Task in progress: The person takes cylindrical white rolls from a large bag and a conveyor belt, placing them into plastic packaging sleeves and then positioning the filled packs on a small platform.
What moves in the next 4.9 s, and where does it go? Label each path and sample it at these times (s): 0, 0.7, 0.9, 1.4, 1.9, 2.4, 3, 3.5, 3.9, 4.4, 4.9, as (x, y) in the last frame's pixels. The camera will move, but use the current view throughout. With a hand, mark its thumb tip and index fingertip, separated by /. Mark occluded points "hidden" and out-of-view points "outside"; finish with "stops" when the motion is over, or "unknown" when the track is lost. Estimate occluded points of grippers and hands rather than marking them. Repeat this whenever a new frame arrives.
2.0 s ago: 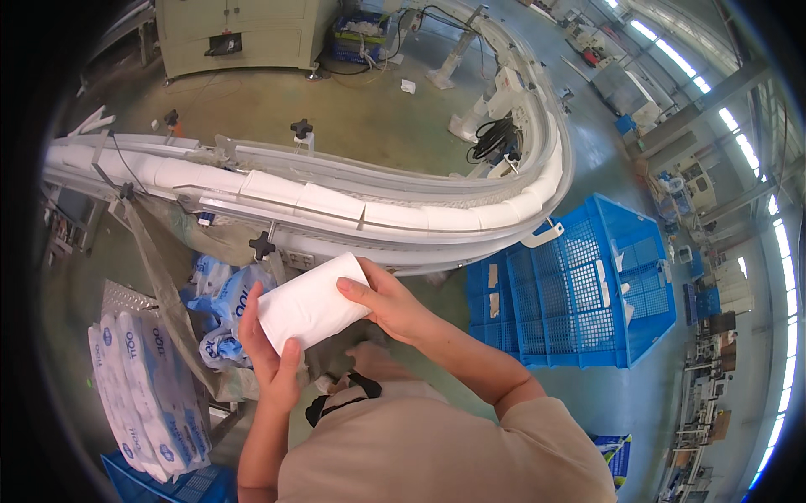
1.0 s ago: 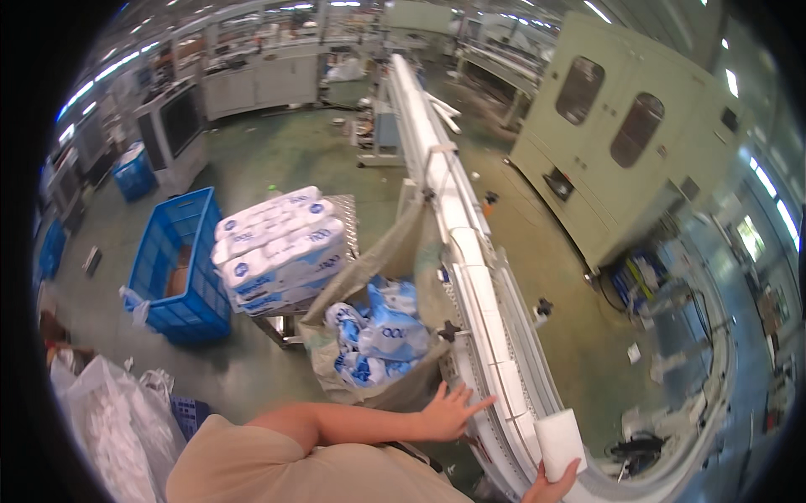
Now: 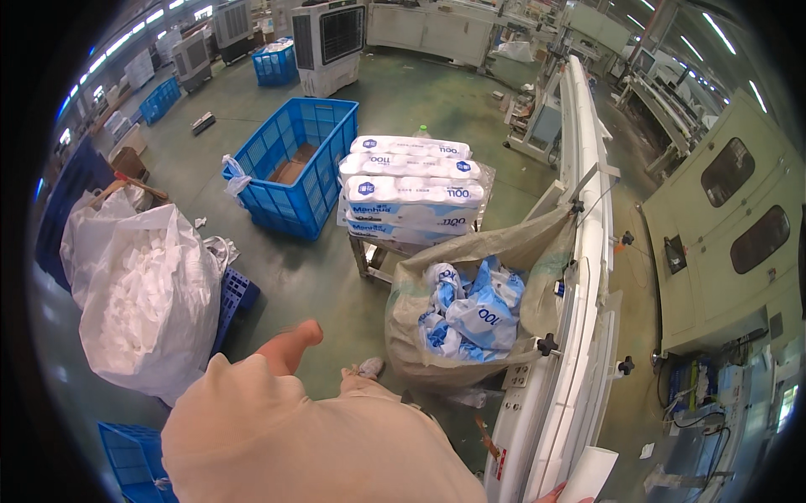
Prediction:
white paper roll: (588, 477) (583, 476) (585, 472) (584, 475) (586, 470) (587, 473) hidden hidden hidden outside hidden
left hand: (318, 342)/(318, 343) (361, 356)/(362, 355) (348, 351)/(347, 349) (353, 345)/(356, 341) (380, 372)/(381, 370) (543, 393)/(545, 390) (569, 394)/(585, 375) (551, 356)/(576, 341) (564, 354)/(576, 335) (559, 356)/(567, 336) (565, 394)/(576, 370)
right hand: (572, 490)/(588, 494) (581, 499)/(582, 491) (584, 500)/(583, 491) (582, 499)/(583, 491) (586, 495)/(582, 486) (585, 502)/(582, 489) unknown

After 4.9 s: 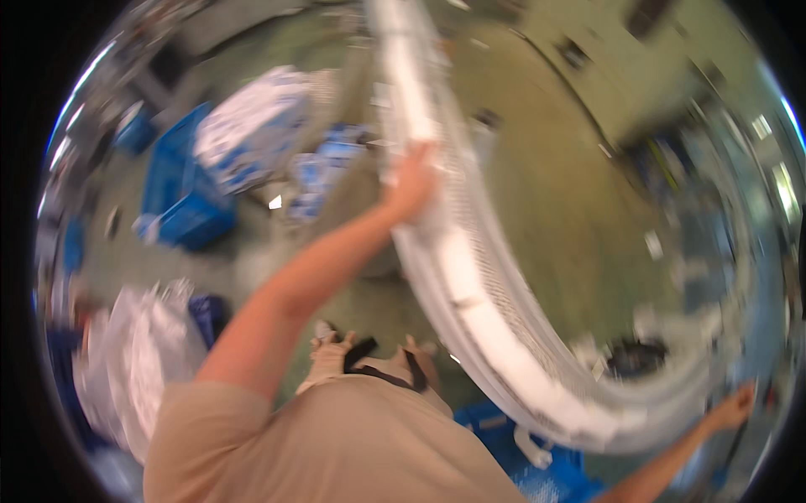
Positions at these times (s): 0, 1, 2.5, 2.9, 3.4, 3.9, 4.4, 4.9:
left hand: (432, 178)/(427, 150) (217, 317)/(221, 318) (237, 163)/(230, 166) (247, 141)/(242, 130) (256, 145)/(255, 138) (257, 148)/(261, 144) (258, 140)/(259, 138) (252, 156)/(254, 153)
right hand: (748, 385)/(749, 385) (266, 158)/(264, 146) (267, 137)/(268, 138) (279, 108)/(269, 104) (282, 111)/(276, 111) (272, 122)/(270, 119) (270, 125)/(268, 121) (280, 104)/(279, 101)

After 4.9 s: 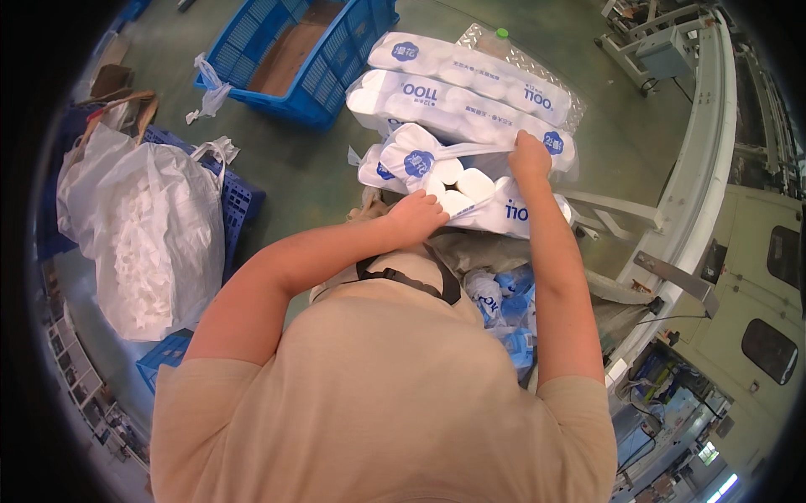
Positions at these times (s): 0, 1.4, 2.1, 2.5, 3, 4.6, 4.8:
printed plastic pack of rolls: (469, 191) (450, 176) (474, 172) stops
white paper roll: hidden (565, 244) (538, 331) (546, 387) (508, 492) outside outside
white paper roll: hidden (587, 225) (496, 301) (485, 340) (509, 399) (486, 429) (490, 418)
left hand: (432, 224)/(436, 220) (424, 193)/(438, 191) (557, 230)/(554, 273) (551, 312)/(545, 327) (531, 388)/(522, 397) (508, 418)/(490, 429) (503, 408)/(491, 418)
right hand: (519, 150)/(519, 142) (585, 270)/(603, 239) (474, 335)/(497, 357) (459, 404)/(507, 411) outside outside outside

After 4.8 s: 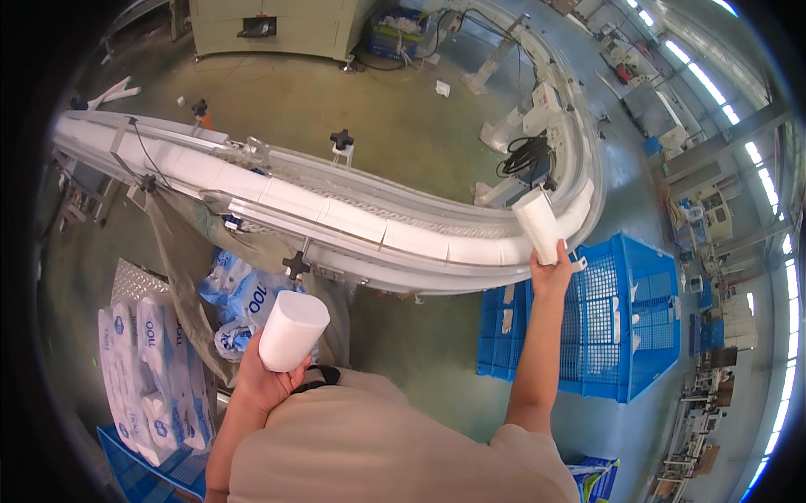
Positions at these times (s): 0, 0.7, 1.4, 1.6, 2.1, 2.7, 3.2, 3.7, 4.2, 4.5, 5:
white paper roll: (539, 226) (466, 164) hidden hidden hidden (628, 255) (630, 229) (604, 190) (610, 201) stops
white paper roll: (292, 331) (241, 334) (269, 335) (240, 337) (264, 358) (284, 378) (337, 363) (459, 283) (524, 259) (566, 252) (588, 206)
left hand: (265, 327)/(295, 328) (242, 349)/(256, 337) (235, 340)/(257, 337) (237, 361)/(245, 343) (252, 377)/(266, 358) (263, 395)/(282, 381) (313, 386)/(330, 359) (449, 300)/(457, 284) (524, 261)/(503, 261) (560, 253)/(537, 265) (521, 272)/(503, 269)
right hand: (562, 240)/(554, 235) (496, 177)/(500, 177) (411, 180)/(418, 164) (329, 196)/(334, 179) (317, 193)/(318, 183) (650, 267)/(643, 265) (646, 229)/(654, 242) (609, 183)/(621, 182) (585, 187)/(566, 175) (588, 254)/(576, 221) (601, 202)/(604, 194)

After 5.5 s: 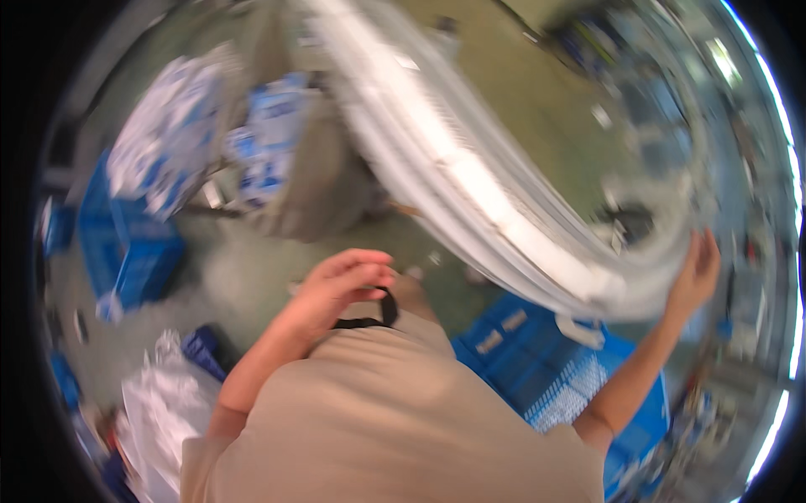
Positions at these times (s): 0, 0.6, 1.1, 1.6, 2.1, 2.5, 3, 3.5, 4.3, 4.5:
pair of white paper rolls: hidden hidden hidden hidden (155, 81) (408, 24) (468, 78) (519, 137) (456, 129) hidden
left hand: (373, 266)/(386, 260) (153, 296)/(155, 287) (140, 191)/(137, 205) (156, 164)/(151, 175) (154, 163)/(151, 170) (149, 160)/(138, 158) (184, 135)/(176, 132) (190, 134)/(193, 129) (184, 135)/(191, 122) (184, 131)/(186, 116)
right hand: (697, 242)/(707, 230) (173, 147)/(166, 137) (182, 144)/(161, 130) (170, 160)/(146, 158) (157, 88)/(172, 60) (422, 25)/(427, 29) (378, 3)/(394, 10) (555, 139)/(550, 144) (465, 131)/(496, 139) (277, 22)/(292, 9)

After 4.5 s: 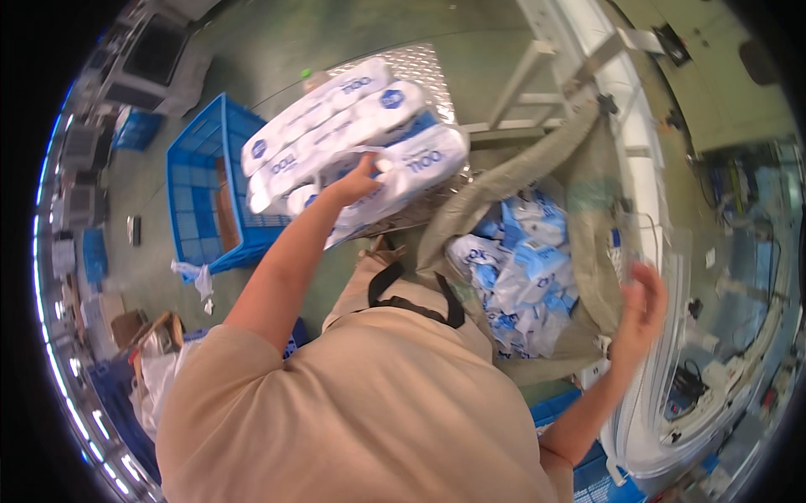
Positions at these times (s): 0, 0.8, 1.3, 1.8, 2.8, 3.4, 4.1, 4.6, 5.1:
printed plastic pack of rolls: (384, 180) (379, 182) (368, 180) (377, 187) (357, 187) (357, 187) (381, 171) (386, 173) (368, 157)
white paper roll: hidden hidden hidden (331, 180) (412, 165) (410, 232) hidden hidden hidden
white paper roll: hidden hidden hidden hidden (540, 224) (474, 258) (441, 218) (440, 217) (456, 222)
left hand: (379, 186)/(378, 155) (400, 191)/(413, 147) (367, 195)/(388, 154) (327, 198)/(323, 155) (370, 154)/(398, 151) (409, 230)/(419, 210) (392, 175)/(400, 161) (412, 178)/(419, 163) (369, 174)/(378, 157)
right hand: (635, 286)/(647, 263) (415, 182)/(421, 161) (401, 177)/(406, 158) (402, 180)/(413, 162) (586, 246)/(565, 227) (518, 260)/(492, 242) (505, 247)/(502, 225) (491, 262)/(511, 223) (492, 273)/(512, 233)

